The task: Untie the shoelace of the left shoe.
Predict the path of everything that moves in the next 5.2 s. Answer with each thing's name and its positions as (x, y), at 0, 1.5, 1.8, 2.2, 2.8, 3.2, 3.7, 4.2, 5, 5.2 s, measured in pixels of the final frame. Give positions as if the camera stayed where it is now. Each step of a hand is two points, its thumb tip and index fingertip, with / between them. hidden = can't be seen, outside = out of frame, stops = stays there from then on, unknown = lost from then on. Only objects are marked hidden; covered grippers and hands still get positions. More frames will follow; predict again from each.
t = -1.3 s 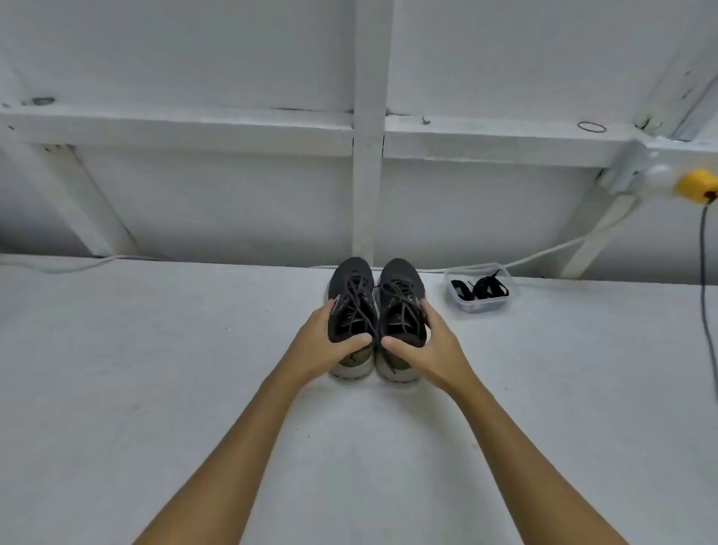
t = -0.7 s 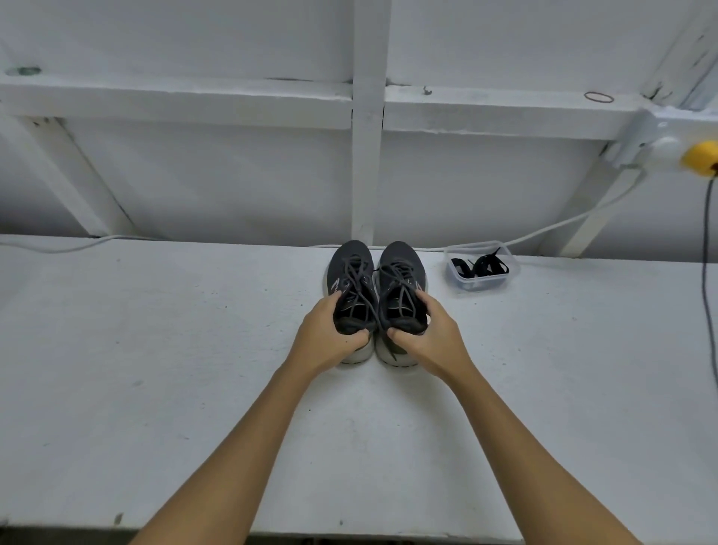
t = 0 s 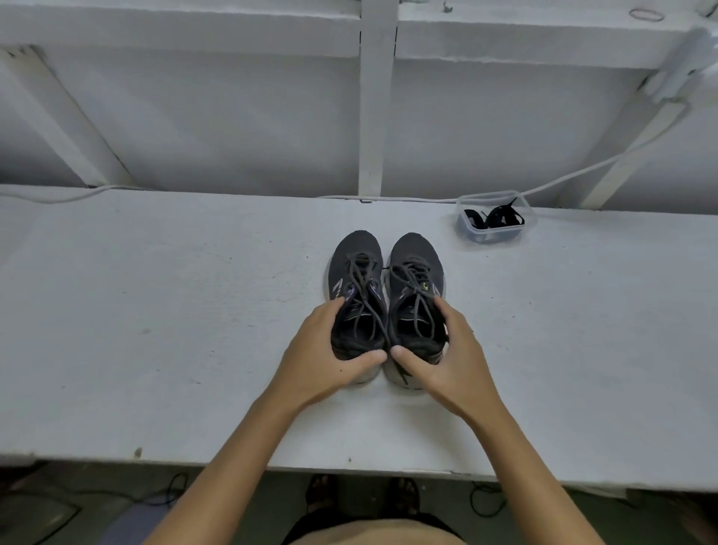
gray shoelace: (361, 292) (356, 282) (357, 284) (363, 284) (356, 274) (361, 273) (358, 265) (354, 257) (357, 268) (356, 269)
left hand: (382, 350)/(358, 297) (307, 226)/(313, 228) (324, 260)/(326, 264) (362, 287)/(363, 275) (330, 267)/(337, 265) (361, 294)/(362, 286) (338, 269)/(344, 273) (286, 253)/(282, 263) (338, 285)/(344, 285) (348, 283)/(350, 286)
right hand: (395, 349)/(425, 296) (377, 287)/(375, 292) (374, 290)/(372, 291) (371, 289)/(372, 291) (353, 292)/(352, 283) (374, 283)/(375, 284) (368, 286)/(369, 286) (414, 250)/(418, 252) (394, 269)/(389, 277) (364, 290)/(378, 292)

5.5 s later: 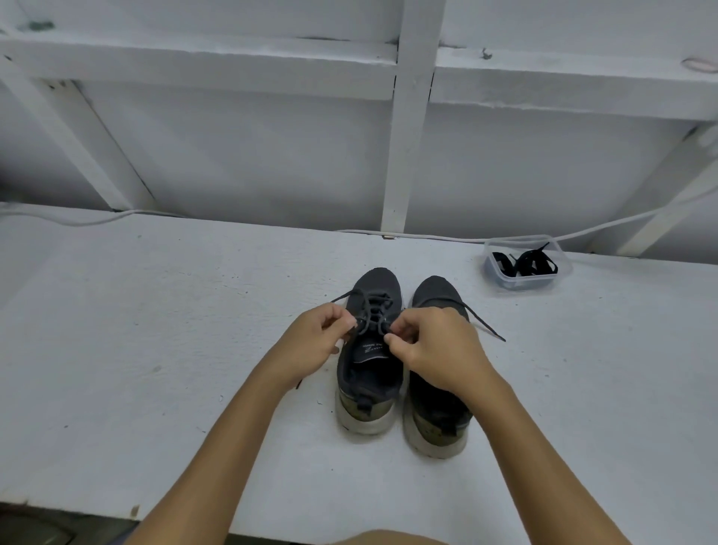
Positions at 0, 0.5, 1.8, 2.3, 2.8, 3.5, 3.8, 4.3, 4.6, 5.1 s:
dark gray sneaker: (370, 349) (349, 336) (344, 334) (347, 335) (347, 336) (346, 335) (346, 335) (346, 334) (349, 332) (337, 332)
gray shoelace: (375, 314) (354, 303) (348, 299) (351, 299) (351, 302) (349, 299) (348, 299) (351, 300) (349, 297) (343, 298)
left hand: (352, 316)/(357, 326) (332, 300)/(338, 307) (329, 317)/(338, 322) (299, 289)/(307, 297) (334, 313)/(343, 320) (324, 303)/(334, 311) (341, 324)/(335, 322) (327, 317)/(334, 316) (325, 316)/(335, 316) (306, 312)/(316, 313)
right hand: (386, 335)/(389, 335) (367, 323)/(366, 317) (376, 326)/(356, 315) (384, 324)/(368, 337) (383, 324)/(364, 334) (381, 322)/(368, 339) (365, 318)/(355, 332) (366, 310)/(369, 333) (374, 301)/(373, 319) (369, 306)/(362, 322)

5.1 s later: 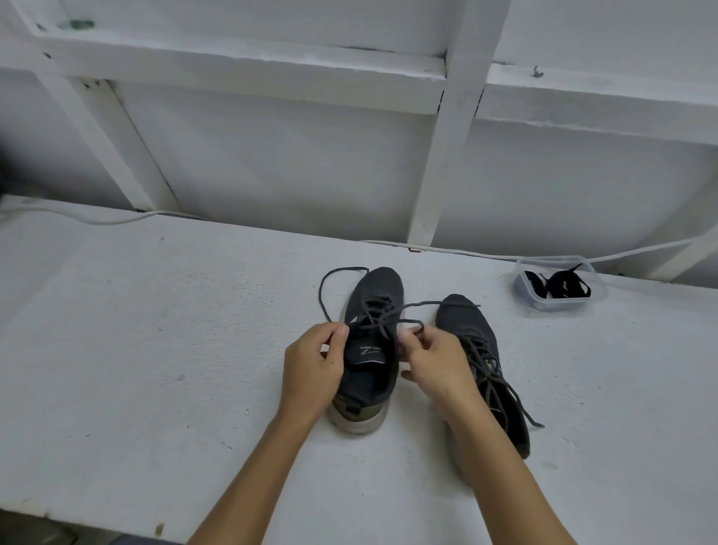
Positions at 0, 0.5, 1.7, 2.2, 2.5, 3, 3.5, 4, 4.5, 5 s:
gray shoelace: (377, 315) (377, 311) (377, 310) (380, 307) (383, 308) (383, 307) (380, 307) (376, 306) (370, 305) (349, 296)
left hand: (340, 328)/(349, 329) (351, 332)/(358, 318) (350, 328)/(359, 319) (351, 329)/(359, 319) (359, 320)/(368, 318) (368, 315)/(370, 320) (359, 308)/(363, 316) (357, 308)/(362, 315) (365, 318)/(368, 322) (327, 291)/(333, 298)
right hand: (404, 325)/(396, 340) (431, 315)/(413, 327) (401, 320)/(391, 336) (439, 311)/(437, 311) (405, 323)/(435, 314) (407, 330)/(401, 341) (400, 331)/(396, 314) (401, 330)/(393, 314) (399, 331)/(378, 331) (399, 330)/(388, 313)

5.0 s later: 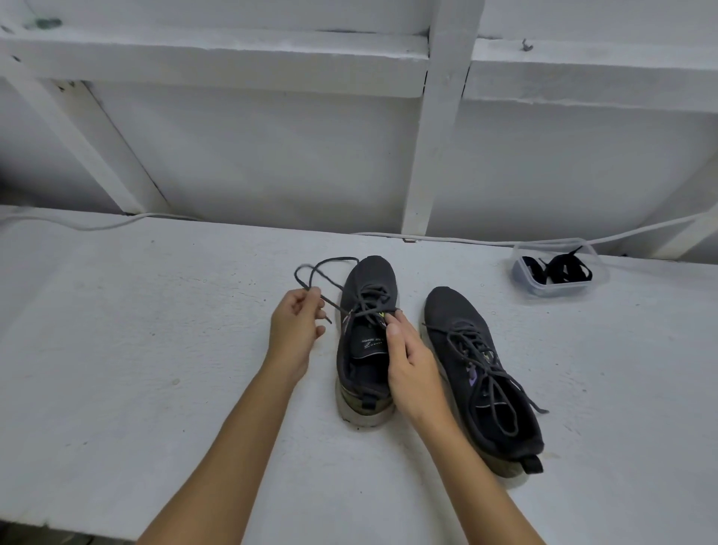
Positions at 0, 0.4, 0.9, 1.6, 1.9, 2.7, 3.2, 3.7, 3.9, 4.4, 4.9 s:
gray shoelace: (340, 291) (336, 291) (335, 291) (346, 289) (350, 291) (352, 289) (360, 287) (365, 289) (368, 289) (365, 291) (373, 289)
left hand: (317, 288)/(324, 294) (310, 284)/(318, 293) (305, 282)/(313, 288) (346, 316)/(350, 311) (358, 328)/(358, 311) (355, 321)/(360, 307) (353, 320)/(360, 308) (354, 321)/(361, 308) (353, 320)/(360, 307) (356, 321)/(361, 308) (355, 321)/(367, 319)
right hand: (392, 324)/(381, 307) (393, 326)/(382, 309) (395, 326)/(385, 310) (399, 311)/(383, 321) (381, 313)/(378, 319) (386, 305)/(389, 320) (406, 285)/(402, 302) (392, 304)/(394, 322) (407, 294)/(399, 307) (386, 309)/(387, 326) (425, 291)/(413, 301)

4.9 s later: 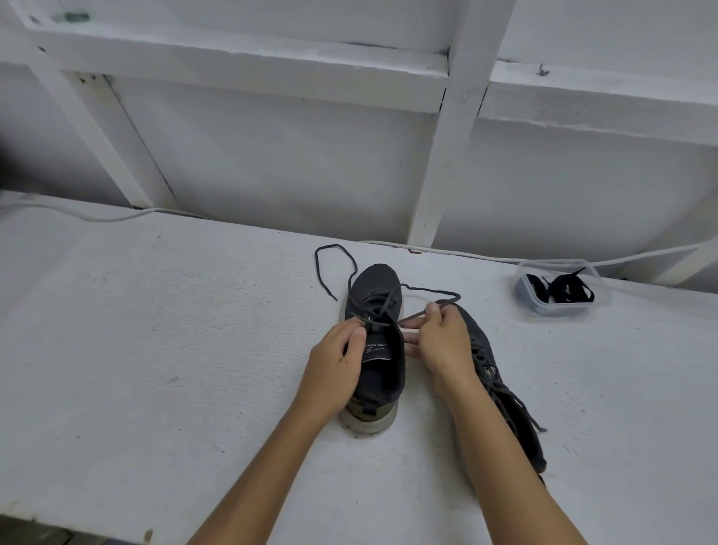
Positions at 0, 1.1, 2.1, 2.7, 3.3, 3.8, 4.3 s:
gray shoelace: (379, 298) (379, 298) (373, 298) (371, 297) (365, 296) stops
left hand: (360, 328)/(371, 328) (368, 311)/(371, 312) (345, 296)/(349, 300) (366, 315)/(367, 316) (341, 296)/(348, 303) (362, 312)/(363, 310) (364, 316)/(366, 318)
right hand: (431, 303)/(418, 312) (398, 335)/(384, 337) (397, 330)/(377, 320) (398, 329)/(378, 321) (399, 328)/(379, 321) (398, 325)/(380, 336) (413, 307)/(402, 312)

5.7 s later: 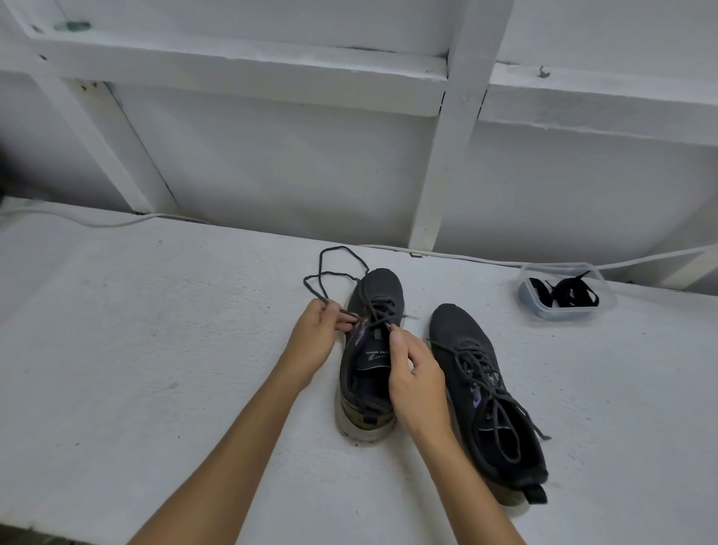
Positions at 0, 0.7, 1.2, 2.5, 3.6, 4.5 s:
left hand: (337, 302)/(345, 310) (330, 298)/(340, 309) (372, 339)/(365, 318) (358, 332)/(363, 318) stops
right hand: (397, 332)/(386, 323) (399, 334)/(386, 324) (391, 322)/(384, 327) stops

